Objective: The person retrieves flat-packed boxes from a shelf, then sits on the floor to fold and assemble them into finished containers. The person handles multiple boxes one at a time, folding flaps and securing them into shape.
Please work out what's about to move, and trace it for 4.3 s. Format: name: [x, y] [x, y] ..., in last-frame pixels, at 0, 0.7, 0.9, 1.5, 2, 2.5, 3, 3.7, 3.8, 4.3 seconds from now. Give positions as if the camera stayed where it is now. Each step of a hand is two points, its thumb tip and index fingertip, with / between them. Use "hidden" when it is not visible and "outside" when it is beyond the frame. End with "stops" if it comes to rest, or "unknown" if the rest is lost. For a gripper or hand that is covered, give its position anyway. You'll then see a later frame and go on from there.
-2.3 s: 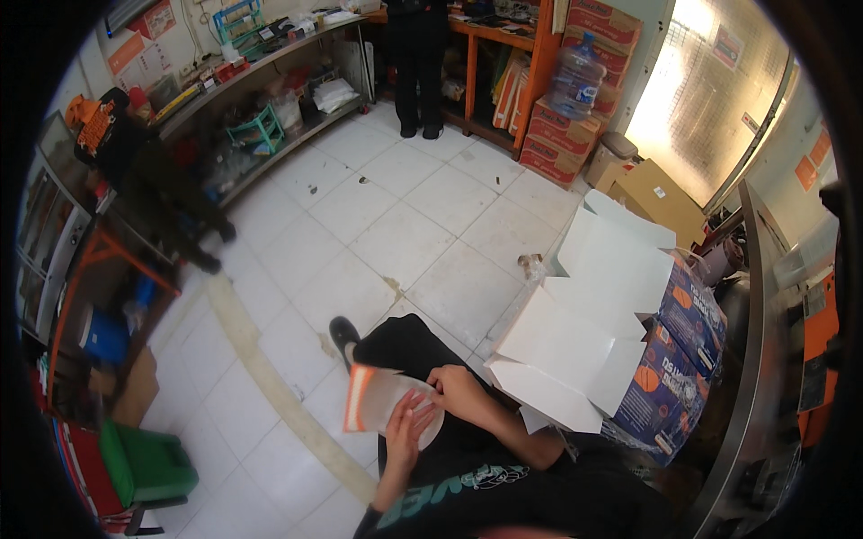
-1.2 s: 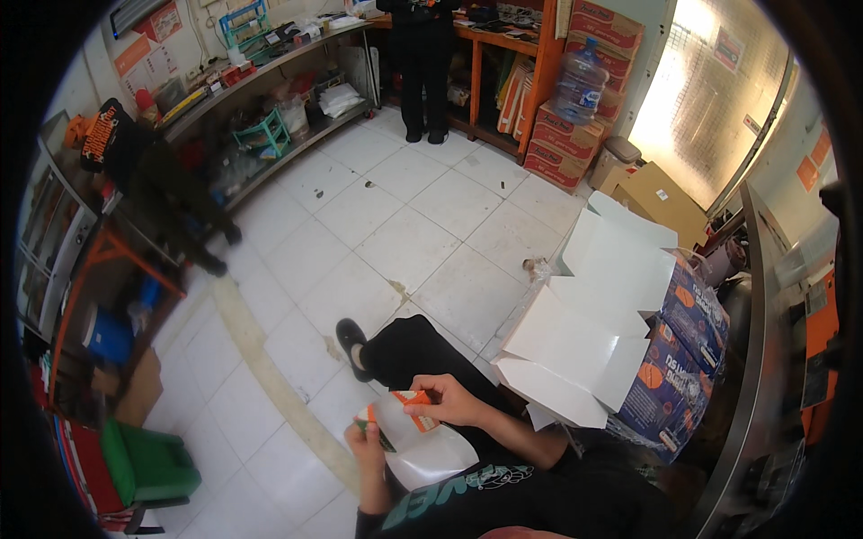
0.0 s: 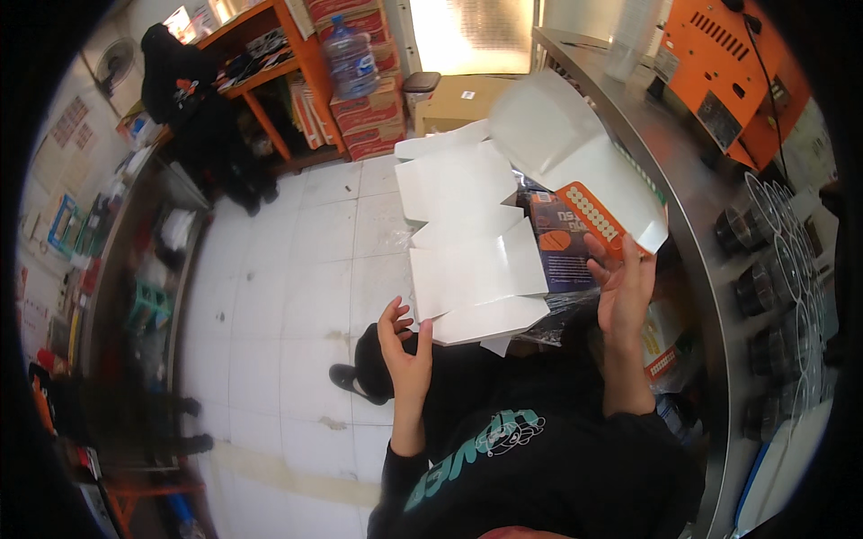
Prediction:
white, orange and green paper food box: [573, 164] [605, 205] stops
white, orange and green paper food box: [468, 236] [463, 230] [462, 231] [432, 234] [470, 231] [497, 237] [440, 310] [531, 375] [530, 373] [549, 367]
left hand: [427, 324]/[400, 302] [436, 310]/[411, 287] [437, 308]/[418, 285] [406, 333]/[410, 324] [436, 357]/[437, 350] [454, 371]/[452, 357] [430, 391]/[387, 370] [429, 368]/[428, 367] [435, 370]/[436, 369] [443, 374]/[438, 370]
right hand: [628, 234]/[633, 223] [459, 339]/[454, 302] [458, 357]/[445, 308] [468, 333]/[467, 304] [464, 349]/[452, 325] [471, 370]/[460, 350] [458, 394]/[445, 376] [490, 366]/[478, 343] [496, 372]/[484, 347] [506, 376]/[492, 351]

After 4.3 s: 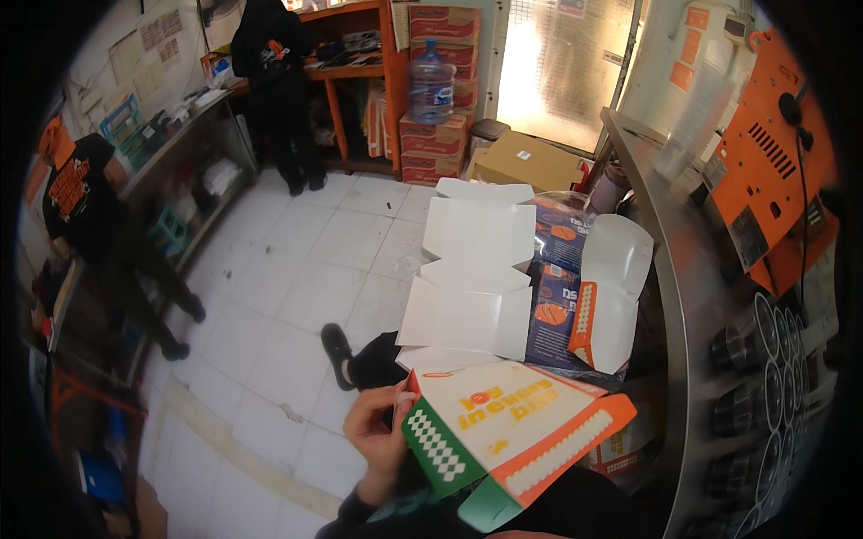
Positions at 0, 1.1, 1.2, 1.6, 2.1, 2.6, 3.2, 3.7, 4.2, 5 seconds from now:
white, orange and green paper food box: [506, 429] [414, 404] [433, 406] [453, 427] [454, 429] [449, 441] [390, 462] [361, 411] [385, 448] [382, 441]
left hand: [404, 397]/[401, 392] [380, 438]/[370, 428] [413, 448]/[409, 438] [417, 467]/[398, 475] [419, 475]/[400, 482] [386, 529]/[390, 461] [360, 496]/[325, 479] [335, 453]/[332, 406] [419, 452]/[395, 440] [397, 430]/[390, 447]
right hand: [457, 417]/[453, 390] [412, 434]/[426, 397] [430, 466]/[449, 411] [433, 463]/[433, 454] [411, 481]/[408, 448] [413, 485]/[394, 449] [424, 439]/[434, 417] [397, 455]/[385, 446] [424, 431]/[420, 424] [424, 423]/[423, 412]

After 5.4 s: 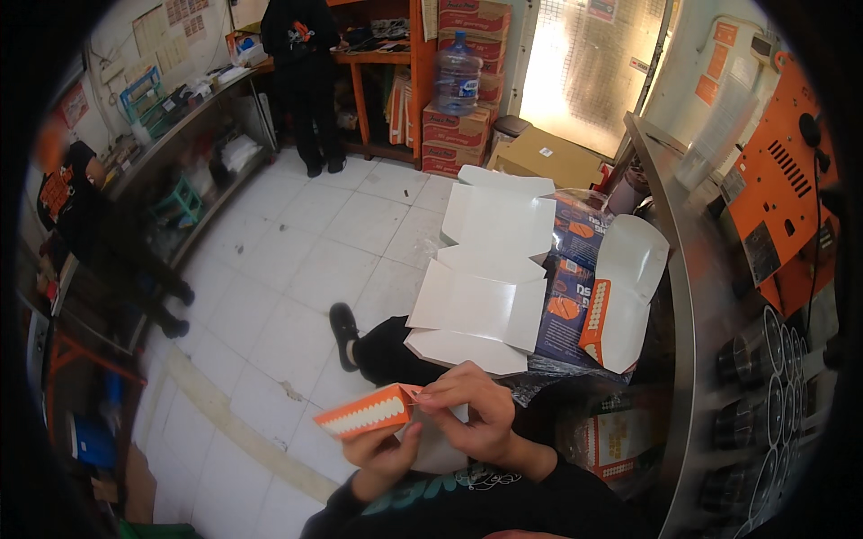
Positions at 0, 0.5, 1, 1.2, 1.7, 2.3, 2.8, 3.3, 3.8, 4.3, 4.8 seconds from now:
white, orange and green paper food box: [387, 420] [377, 411] [341, 388] [340, 385] [382, 442] [370, 428] [372, 409] [380, 407] [388, 410] [394, 418] [385, 424]
left hand: [410, 418]/[399, 418] [387, 433]/[366, 400] [323, 430]/[310, 383] [364, 419]/[346, 376] [401, 426]/[351, 393] [444, 434]/[403, 387] [420, 440]/[414, 439] [422, 429]/[424, 422] stops
right hand: [423, 406]/[425, 400] [404, 439]/[386, 418] [418, 403]/[421, 391] [411, 417]/[403, 405] [425, 400]/[422, 388] [413, 396]/[408, 367] [406, 407]/[397, 385] [425, 416]/[429, 402] [425, 410]/[425, 400] [427, 416]/[426, 407] [424, 422]/[426, 409]

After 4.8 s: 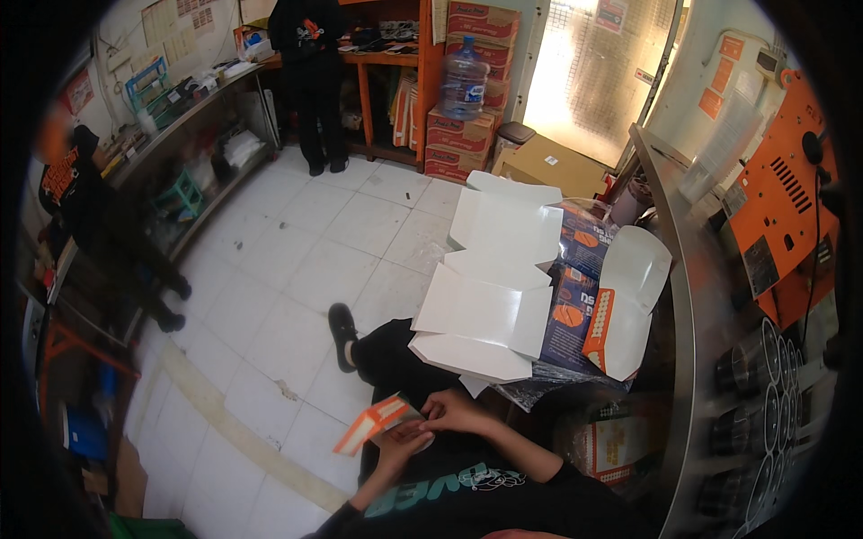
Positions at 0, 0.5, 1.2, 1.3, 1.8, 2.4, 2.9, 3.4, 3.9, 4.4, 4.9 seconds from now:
white, orange and green paper food box: [384, 426] [384, 421] [409, 421] [424, 429] [661, 297] [645, 305] stops
white, orange and green paper food box: [495, 272] [495, 272] [495, 272] [495, 272] [495, 275] [493, 271] [478, 271] [496, 270] [529, 271] [534, 276] [542, 274]
left hand: [427, 434]/[422, 421] [358, 423]/[342, 404] [375, 453]/[394, 422] [367, 461]/[398, 415] [445, 337]/[415, 303] [438, 295]/[429, 301] [428, 328]/[435, 331] [434, 349]/[434, 350] [439, 365]/[437, 358] [432, 368]/[432, 364] [466, 404]/[455, 357]
right hand: [424, 425]/[426, 412] [419, 410]/[414, 383] [433, 411]/[432, 394] [458, 416]/[452, 392] [664, 359]/[705, 369] [455, 393]/[478, 345] [468, 350]/[476, 329] [450, 364]/[446, 345] [455, 373]/[456, 351] [444, 379]/[447, 352] [460, 375]/[462, 349]

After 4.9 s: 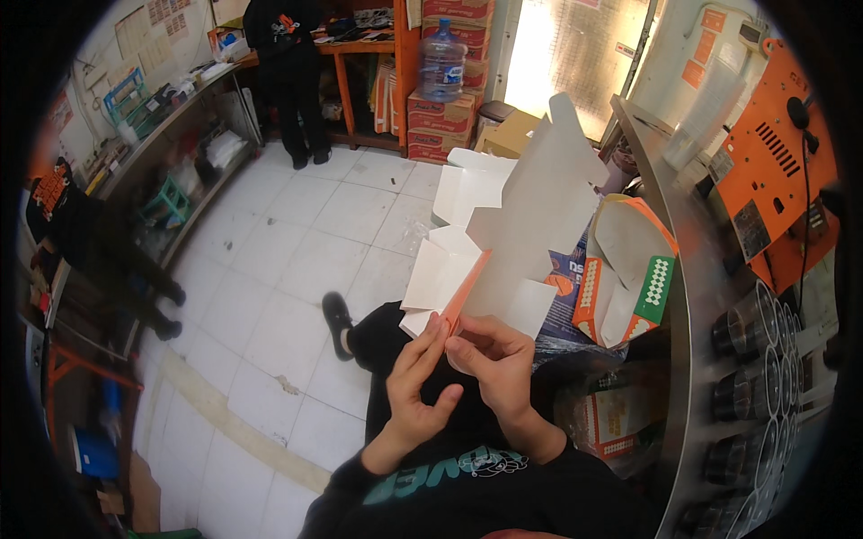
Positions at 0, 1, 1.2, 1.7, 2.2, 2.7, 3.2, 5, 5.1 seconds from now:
white, orange and green paper food box: [526, 243] [526, 402] [519, 431] [537, 383] [424, 388] [438, 398] [487, 421] [374, 436] [374, 434]
left hand: [459, 379]/[445, 332] [406, 377]/[399, 373] [414, 376]/[406, 371] [448, 395]/[432, 355] [409, 433]/[408, 435] [421, 448]/[403, 445] [431, 470]/[424, 439] [417, 410]/[402, 424] [416, 408]/[402, 423]
right hand: [451, 350]/[451, 324] [464, 390]/[476, 358] [457, 408]/[466, 378] [450, 413]/[453, 386] [423, 434]/[423, 371] [447, 425]/[457, 421] [427, 442]/[426, 408] [426, 419]/[428, 406] [425, 416]/[428, 405]

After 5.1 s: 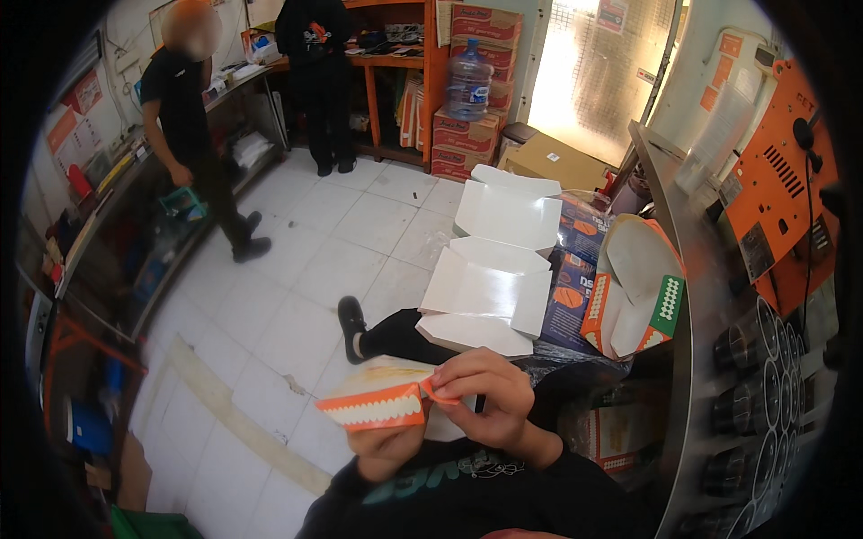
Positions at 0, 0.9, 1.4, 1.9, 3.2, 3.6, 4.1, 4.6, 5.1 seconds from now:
white, orange and green paper food box: [391, 400] [382, 389] [390, 402] [362, 395] [312, 449] [350, 436] [380, 362] [357, 421] [375, 425]
left hand: [427, 395]/[413, 407] [426, 422]/[395, 377] [437, 406]/[406, 381] [399, 402]/[361, 376] [337, 437]/[335, 386] [357, 433]/[340, 388] [436, 415]/[403, 369] [405, 431]/[400, 423] [397, 423]/[406, 420]
right hand: [436, 401]/[440, 387] [427, 390]/[427, 374] [438, 391]/[438, 379] [412, 432]/[394, 405] [404, 421]/[398, 413] [377, 400]/[374, 397] [381, 369]/[383, 342] [389, 402]/[377, 390] [408, 414]/[407, 407]

